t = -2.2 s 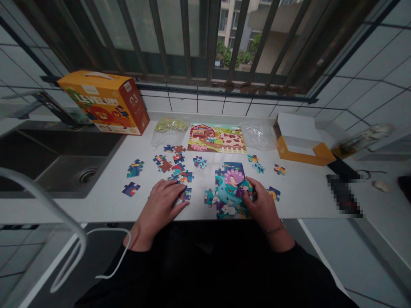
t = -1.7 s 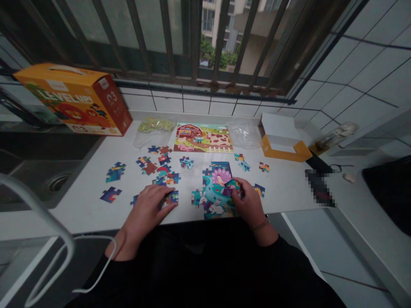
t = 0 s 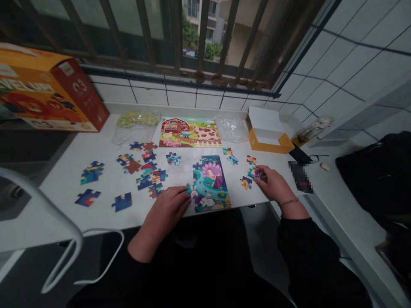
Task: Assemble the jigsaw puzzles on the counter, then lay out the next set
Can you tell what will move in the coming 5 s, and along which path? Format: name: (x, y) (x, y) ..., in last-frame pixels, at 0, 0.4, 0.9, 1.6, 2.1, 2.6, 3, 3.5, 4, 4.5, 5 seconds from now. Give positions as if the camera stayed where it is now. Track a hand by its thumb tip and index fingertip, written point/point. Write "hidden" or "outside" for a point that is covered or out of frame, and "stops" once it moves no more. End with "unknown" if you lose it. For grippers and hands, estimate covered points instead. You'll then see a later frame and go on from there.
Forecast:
purple and teal jigsaw piece: (255, 173) (202, 203) (192, 205) stops
left hand: (188, 200)/(191, 199) (191, 212)/(192, 198) (188, 216)/(190, 206) (184, 214)/(187, 207) (186, 214)/(188, 208) (186, 212)/(188, 207) (187, 212)/(188, 208) (186, 213)/(188, 209) stops
right hand: (255, 179)/(256, 168) (208, 209)/(205, 192) (194, 214)/(195, 198) (195, 213)/(197, 209) (194, 215)/(194, 214) (197, 212)/(196, 213) (224, 182)/(223, 184) (210, 197)/(210, 198) (228, 158)/(228, 152) (257, 172)/(254, 164) (254, 173)/(255, 165)

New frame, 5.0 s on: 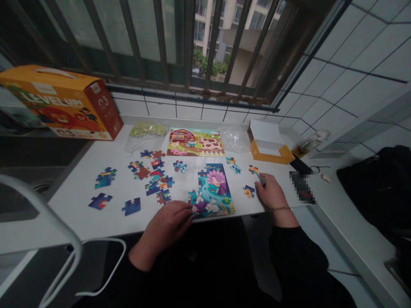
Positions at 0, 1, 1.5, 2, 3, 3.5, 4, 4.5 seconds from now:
dark blue jigsaw piece with yellow marks: (108, 175) (108, 175) (108, 175) (108, 175) (126, 167) (133, 164) (194, 161) (203, 168)
light blue patterned jigsaw piece: (182, 168) (182, 168) (179, 172) (180, 186) stops
left hand: (190, 217)/(193, 215) (173, 204)/(172, 195) (149, 193)/(147, 186) (112, 185)/(104, 184) (128, 167)/(121, 164) (133, 163)/(125, 163) (196, 164)/(197, 160) (201, 167)/(202, 164)
right hand: (257, 181)/(257, 174) (223, 186)/(221, 179) (176, 194)/(176, 178) (182, 217)/(177, 196) (195, 191)/(193, 195) (201, 189)/(198, 192) (217, 162)/(215, 165) (212, 168)/(211, 169)

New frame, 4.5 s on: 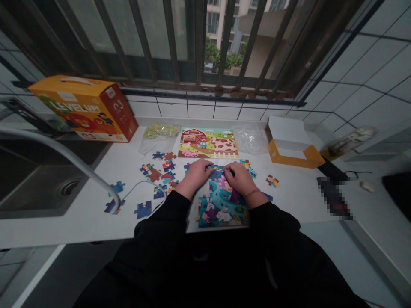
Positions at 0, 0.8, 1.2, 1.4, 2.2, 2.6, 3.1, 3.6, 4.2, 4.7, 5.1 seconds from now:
left hand: (214, 169)/(214, 166) (213, 174)/(213, 175) (209, 204)/(207, 206) (192, 211)/(191, 214) (215, 227)/(215, 220) (239, 274)/(251, 271) (244, 291)/(238, 288) (252, 295)/(243, 294) (202, 212)/(201, 205) (203, 214)/(202, 203) (204, 216)/(205, 202)
right hand: (226, 171)/(224, 172) (218, 178)/(217, 176) (218, 177)/(216, 176) (218, 178)/(216, 176) (241, 200)/(236, 201) (213, 230)/(206, 229) (212, 220)/(209, 221) unknown

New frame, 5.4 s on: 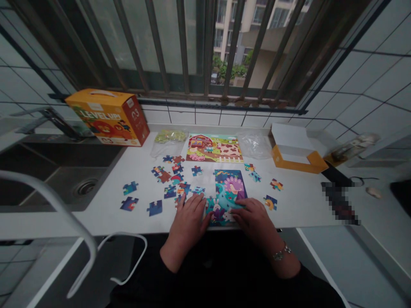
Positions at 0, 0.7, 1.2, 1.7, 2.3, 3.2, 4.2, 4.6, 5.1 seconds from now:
orange and teal jigsaw piece: (249, 167) (249, 167) (249, 167) (249, 167) (249, 167) (249, 167) (249, 167) (248, 165) (225, 198)
blue and orange multicolored jigsaw piece: (179, 201) (179, 201) (179, 201) (179, 201) (171, 203) stops
left hand: (210, 213)/(208, 202) (206, 210)/(206, 202) (209, 224)/(204, 230) (197, 219)/(197, 221) (177, 219)/(179, 215) (181, 224)/(185, 220) (216, 222)/(225, 213) (218, 224)/(219, 221) (200, 227)/(201, 220)
right hand: (236, 214)/(232, 212) (238, 205)/(236, 203) (239, 205)/(236, 204) (239, 205)/(236, 204) (239, 205)/(236, 204) (292, 204)/(287, 201) (263, 177)/(263, 173) (247, 167)/(253, 162) (226, 202)/(220, 190)

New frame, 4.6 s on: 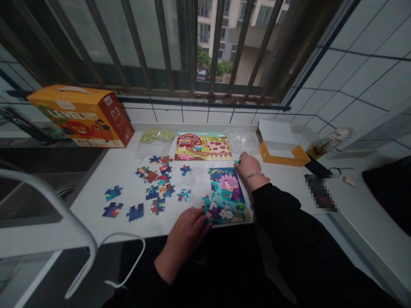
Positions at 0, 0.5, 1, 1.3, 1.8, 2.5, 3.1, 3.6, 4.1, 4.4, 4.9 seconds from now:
orange and teal jigsaw piece: (237, 163) (212, 198) (197, 218) (195, 218) (194, 218) (189, 226) stops
light blue patterned jigsaw piece: (184, 195) (184, 195) (184, 195) (184, 195) (184, 195) (184, 195) (185, 202) (178, 212) (176, 217) (169, 224) (173, 226)
left hand: (208, 224)/(209, 221) (190, 229)/(191, 222) (193, 231)/(197, 215) (194, 231)/(197, 218) (191, 230)/(198, 218) (183, 208)/(188, 202) (180, 208)/(185, 197) (182, 218)/(176, 206) (174, 224)/(177, 211) (162, 230)/(169, 217) (175, 235)/(173, 221)
right hand: (236, 164)/(241, 159) (216, 201)/(209, 190) (201, 227)/(193, 211) (199, 229)/(198, 221) (201, 227)/(200, 227) (202, 227)/(204, 229) (202, 225)/(203, 227) stops

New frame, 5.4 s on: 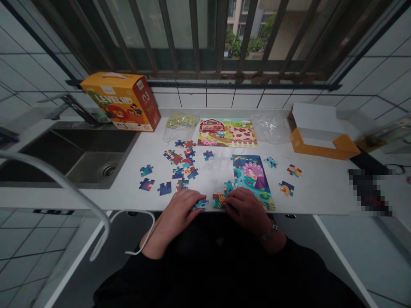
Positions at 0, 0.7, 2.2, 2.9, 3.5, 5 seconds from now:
light blue patterned jigsaw piece: (202, 204) (210, 201) stops
blue and orange multicolored jigsaw piece: (182, 185) (182, 185) (186, 187) (194, 193) (194, 194) hidden
left hand: (201, 209)/(206, 199) (207, 210)/(213, 206) (182, 198)/(185, 193) (191, 202)/(193, 200) (191, 202)/(195, 198) (182, 166)/(181, 160)
right hand: (225, 204)/(224, 205) (225, 204)/(224, 205) (229, 209)/(215, 202) (234, 207)/(222, 201) stops

